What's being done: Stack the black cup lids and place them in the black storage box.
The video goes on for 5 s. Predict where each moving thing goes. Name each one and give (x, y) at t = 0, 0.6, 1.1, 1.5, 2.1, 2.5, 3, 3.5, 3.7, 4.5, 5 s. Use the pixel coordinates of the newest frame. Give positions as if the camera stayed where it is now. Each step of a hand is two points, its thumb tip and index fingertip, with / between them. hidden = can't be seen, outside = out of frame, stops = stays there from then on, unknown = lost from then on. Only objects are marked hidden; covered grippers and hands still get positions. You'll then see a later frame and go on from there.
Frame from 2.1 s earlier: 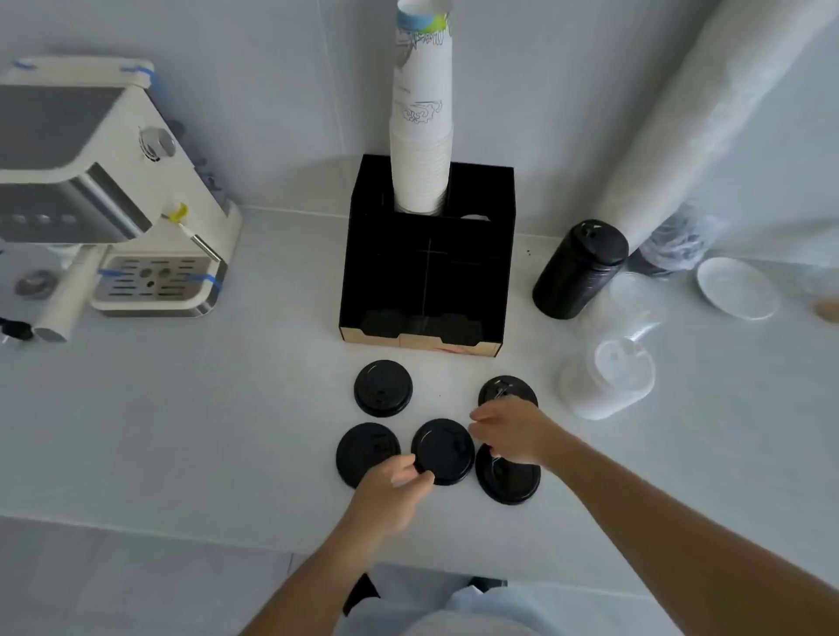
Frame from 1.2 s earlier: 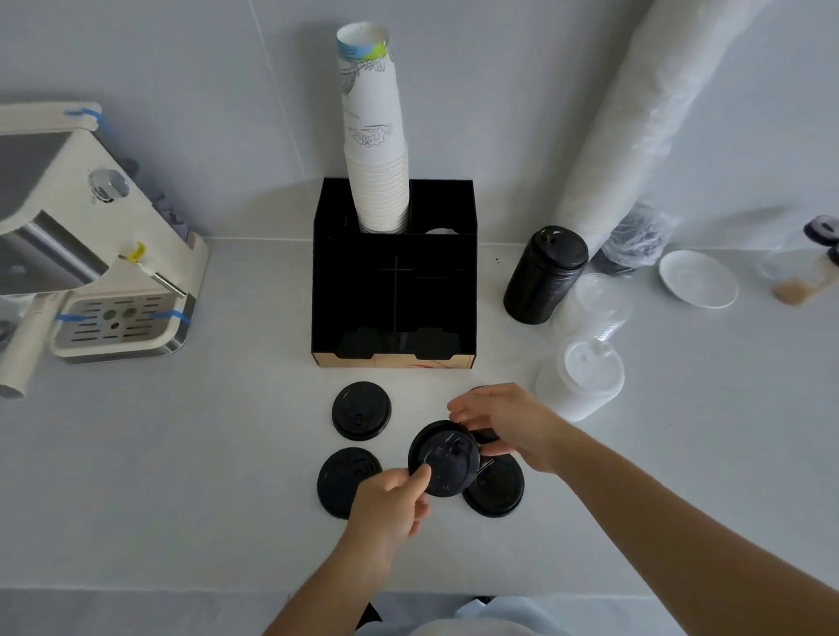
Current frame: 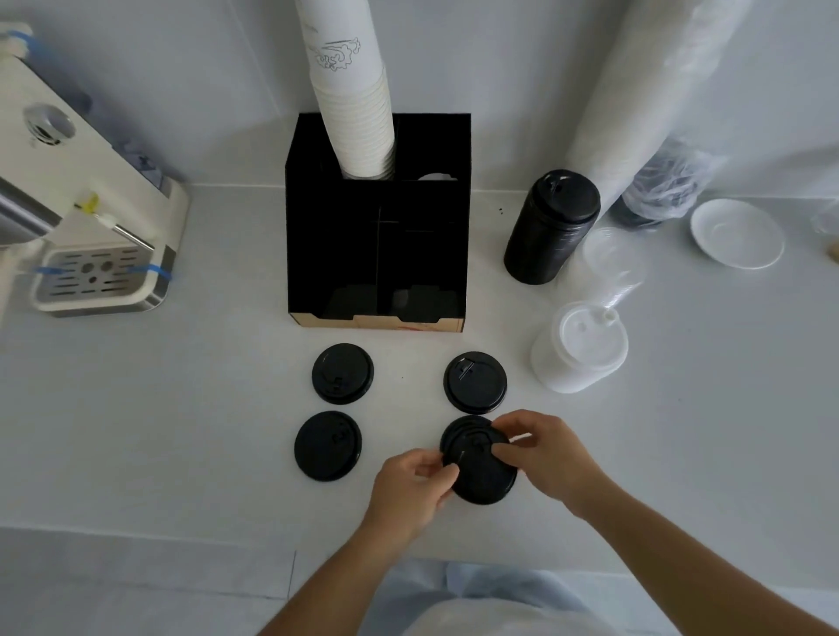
black cup lid: (480, 467) (474, 451) (471, 455) (472, 461) (474, 386) (474, 380) (467, 384) (424, 414) (396, 443) (305, 466) (321, 445)
left hand: (456, 468)/(455, 465) (456, 462)/(454, 456) (453, 465)/(449, 458) (448, 479)/(456, 468) (458, 398)/(447, 383) (457, 391)/(456, 383) (447, 398)/(450, 405) (404, 420)/(398, 409) (370, 442)/(366, 424) (293, 445)/(295, 427) (311, 418)/(319, 405)
right hand: (495, 451)/(488, 435) (489, 433)/(484, 415) (488, 433)/(495, 436) (488, 436)/(490, 435) (492, 367)/(486, 354) (493, 359)/(486, 347) (485, 365)/(481, 354) (438, 391)/(439, 388) (409, 416)/(413, 406) (333, 479)/(343, 465) (342, 460)/(352, 452)

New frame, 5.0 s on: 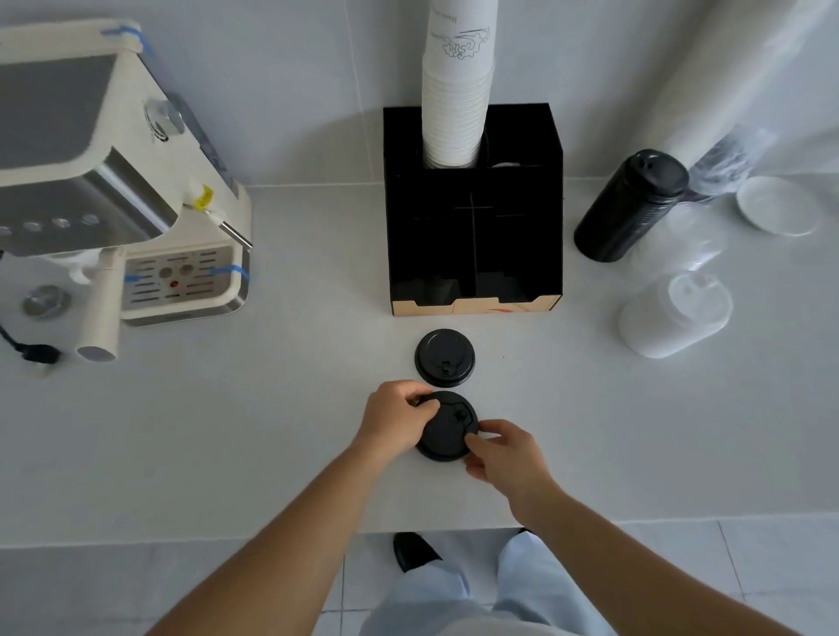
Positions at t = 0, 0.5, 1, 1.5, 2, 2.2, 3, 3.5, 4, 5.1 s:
black cup lid: (446, 426) (441, 426) (441, 427) (443, 427) (456, 404) (453, 366) (447, 346) (447, 350) (446, 353) (490, 348)
left hand: (434, 400)/(434, 388) (430, 401)/(421, 405) (425, 406)/(407, 398) (432, 439)/(433, 439) (433, 391)/(429, 362) (431, 346)/(419, 332) (426, 332)/(428, 338) (427, 339)/(431, 342) (427, 342)/(429, 338) (470, 342)/(453, 282)
right hand: (469, 438)/(472, 431) (466, 431)/(468, 411) (462, 426)/(469, 398) (461, 407)/(460, 423) (463, 372)/(458, 378) (468, 347)/(465, 353) (466, 344)/(469, 347) (468, 346)/(465, 351) (467, 346)/(466, 354) (496, 341)/(478, 288)

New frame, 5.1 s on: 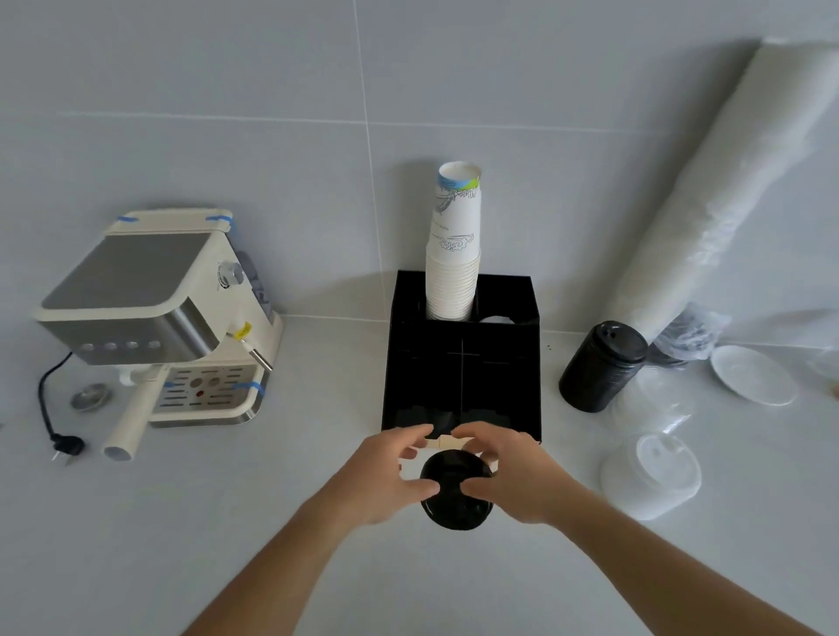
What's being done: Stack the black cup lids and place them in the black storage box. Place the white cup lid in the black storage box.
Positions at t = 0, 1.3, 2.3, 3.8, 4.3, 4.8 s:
black cup lid: (456, 489) (443, 444) (421, 396) (421, 404) stops
left hand: (437, 482)/(431, 421) (422, 451)/(422, 431) (412, 365)/(397, 390) (370, 395)/(394, 399) (417, 413)/(439, 411) (539, 444)/(551, 454)
right hand: (462, 483)/(451, 430) (453, 427)/(451, 406) (422, 387)/(423, 380) (458, 365)/(450, 368) (606, 411)/(582, 411) (770, 482)/(745, 478)

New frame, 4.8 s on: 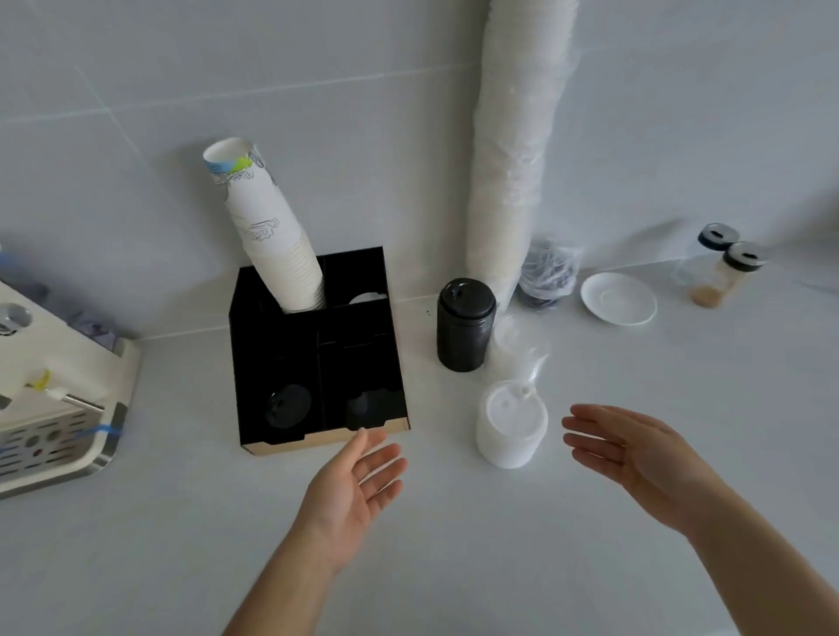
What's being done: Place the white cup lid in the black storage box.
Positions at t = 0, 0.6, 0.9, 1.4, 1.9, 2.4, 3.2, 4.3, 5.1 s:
stack of white cup lids: (511, 422) (513, 420) (514, 416) (513, 416) (499, 390) (432, 338) (326, 241) (354, 254) (353, 266)
left hand: (366, 431)/(389, 436) (504, 404)/(482, 404) (505, 403)/(504, 403) (508, 404)/(512, 409) (494, 379)/(480, 388) (398, 329)/(390, 325) (305, 246)/(299, 251) (332, 236)/(340, 250) (345, 276)/(344, 268)
right hand: (589, 415)/(571, 416) (531, 405)/(536, 394) (526, 412)/(520, 405) (526, 413)/(520, 403) (526, 388)/(505, 373) (449, 338)/(437, 318) (332, 220)/(340, 207) (361, 236)/(362, 229) (358, 249)/(366, 240)

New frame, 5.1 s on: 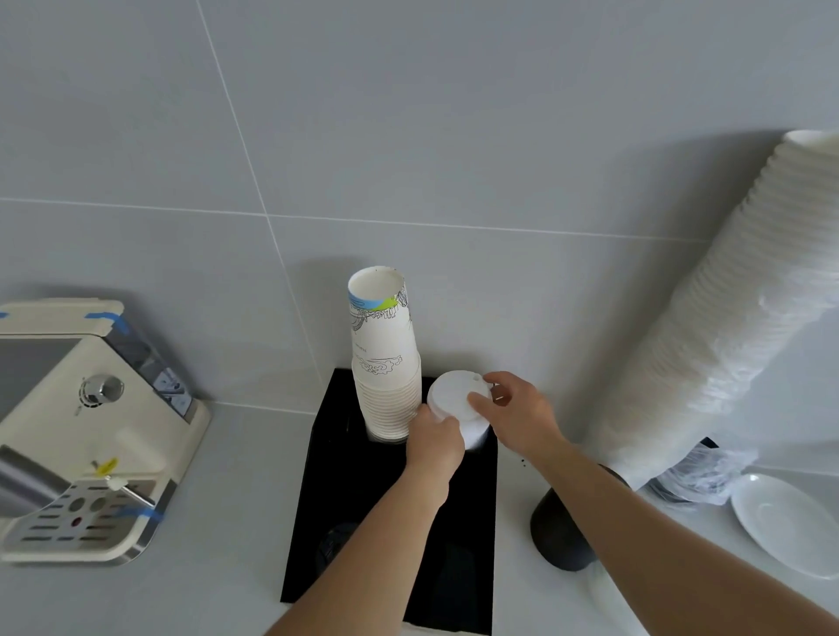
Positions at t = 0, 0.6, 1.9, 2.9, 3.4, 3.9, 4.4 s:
stack of translucent cup lids: (611, 597) (611, 597) (611, 597) (611, 597) (611, 597) (651, 588) (654, 609)
left hand: (452, 425)/(450, 406) (467, 443)/(441, 407) (341, 587)/(369, 569) outside (669, 588)/(615, 581) (651, 594)/(656, 603) (645, 604)/(641, 611)
right hand: (474, 393)/(481, 378) (470, 419)/(483, 393) (617, 563)/(582, 555) (789, 630)/(762, 620) (681, 554)/(674, 523) (668, 569)/(649, 547) (672, 586)/(658, 569)

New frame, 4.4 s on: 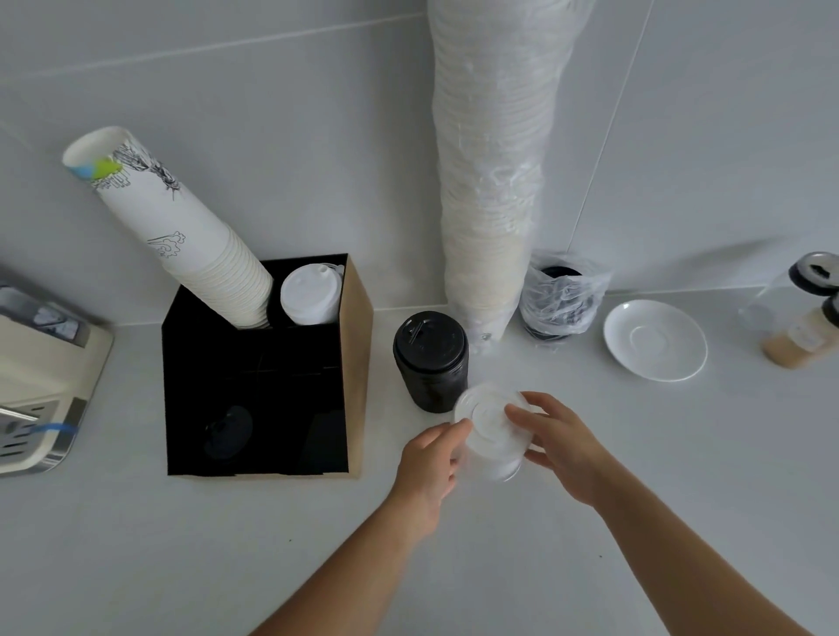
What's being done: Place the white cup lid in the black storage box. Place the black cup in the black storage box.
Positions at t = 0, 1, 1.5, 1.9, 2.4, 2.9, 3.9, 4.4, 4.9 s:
stack of translucent cup lids: (493, 430) (369, 487) (286, 461) (262, 438) (283, 417) (293, 421) stops
left hand: (472, 426)/(473, 433) (328, 490)/(343, 482) (237, 482)/(259, 455) (238, 460)/(247, 446) (267, 436)/(274, 433) (266, 432)/(280, 431) (216, 430)/(232, 417) (306, 401)/(333, 391) (408, 356)/(408, 361)
right hand: (503, 408)/(506, 398) (381, 471)/(386, 455) (288, 446)/(297, 428) (249, 421)/(265, 402) (273, 415)/(286, 390) (283, 410)/(297, 379) (359, 384)/(350, 373) (454, 345)/(454, 334) (423, 336)/(438, 335)

